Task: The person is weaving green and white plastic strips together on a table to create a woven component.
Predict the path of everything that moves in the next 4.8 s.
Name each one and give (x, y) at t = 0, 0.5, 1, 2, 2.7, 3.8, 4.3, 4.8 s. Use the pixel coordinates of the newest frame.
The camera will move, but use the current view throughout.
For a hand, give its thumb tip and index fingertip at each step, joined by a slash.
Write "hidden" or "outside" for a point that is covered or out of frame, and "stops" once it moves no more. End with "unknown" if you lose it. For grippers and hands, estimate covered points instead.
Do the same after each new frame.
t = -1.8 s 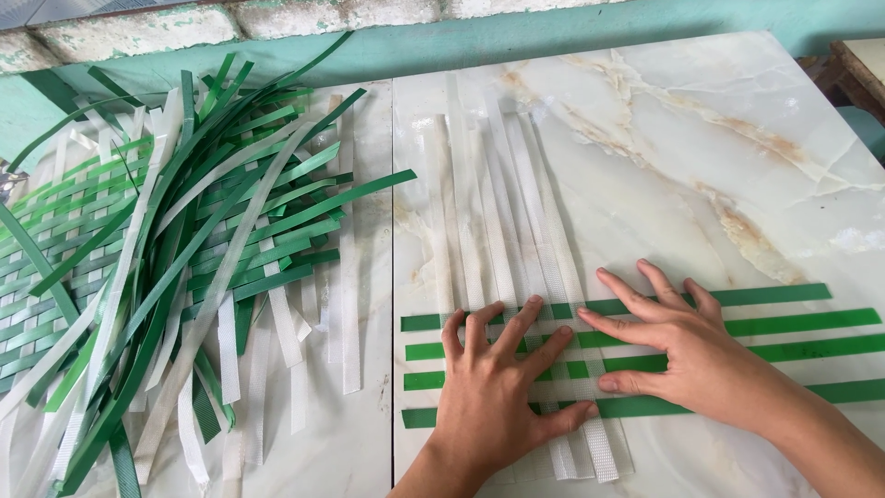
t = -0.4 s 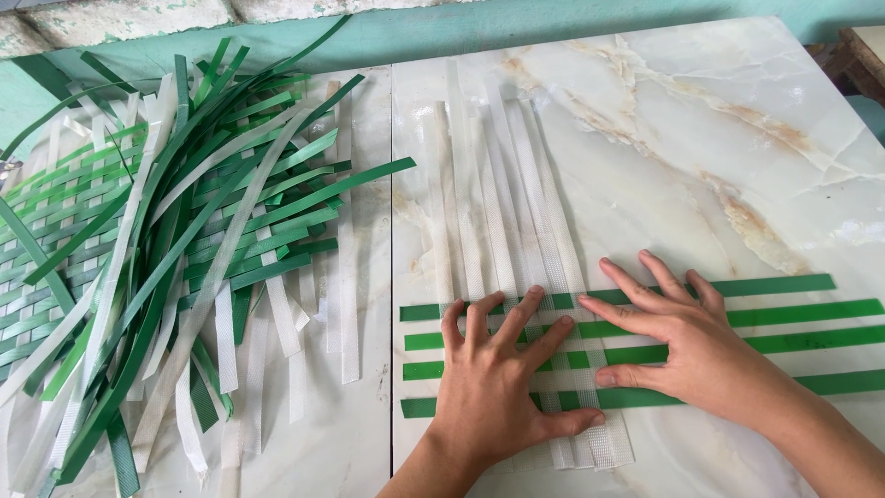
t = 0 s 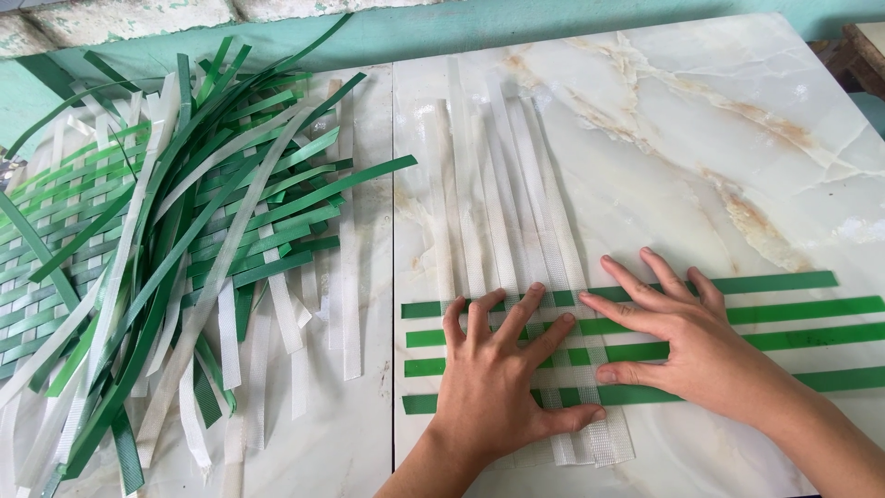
left hand: (602, 413)/(571, 322) (600, 414)/(570, 323) (600, 412)/(569, 322) (602, 414)/(570, 323) (604, 420)/(570, 323) (603, 418)/(570, 324) (605, 417)/(572, 323) (609, 430)/(578, 324)
right hand: (600, 376)/(576, 301) (601, 373)/(577, 300) (602, 375)/(579, 300) (600, 376)/(577, 302) (601, 375)/(578, 301) (603, 374)/(582, 293) (604, 376)/(580, 300) (615, 348)/(596, 283)

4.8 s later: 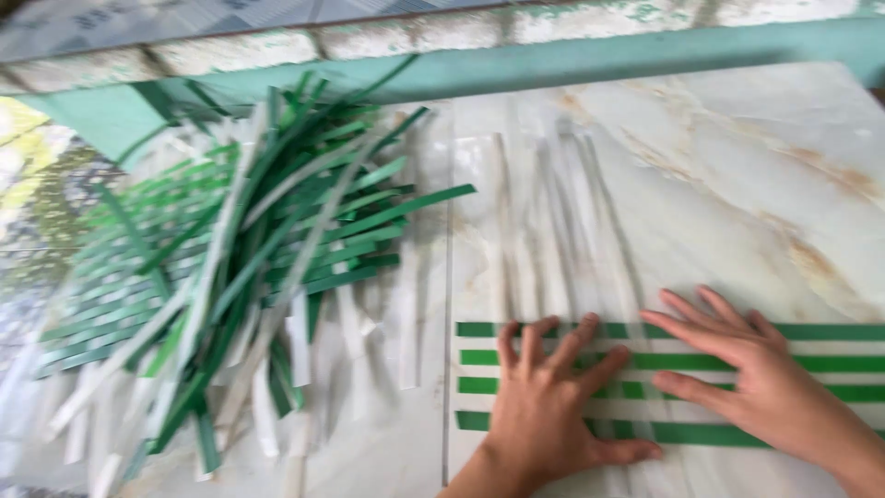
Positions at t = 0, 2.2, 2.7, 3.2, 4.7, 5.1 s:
translucent white plastic strip: (412, 256) (412, 256) (412, 256) (423, 244) (661, 193) (663, 211)
right hand: (660, 381)/(642, 315) (407, 274)/(425, 223) (408, 271)/(436, 252) (416, 247)/(437, 266) (660, 241)/(667, 200) (674, 254)/(670, 216)

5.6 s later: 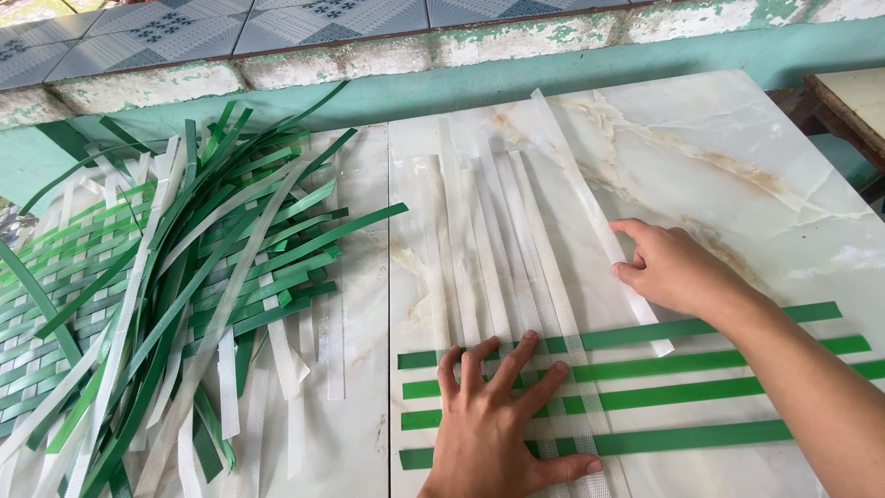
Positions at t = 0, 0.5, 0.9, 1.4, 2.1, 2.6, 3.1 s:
translucent white plastic strip: (599, 225) (612, 235) (628, 220) (653, 212) (652, 201) (667, 208) (646, 262)
right hand: (618, 267)/(610, 226) (626, 277)/(626, 245) (637, 288)/(637, 292) (647, 298)/(651, 305) (672, 291)/(672, 298) (693, 302)/(692, 299) (676, 302)/(686, 309)

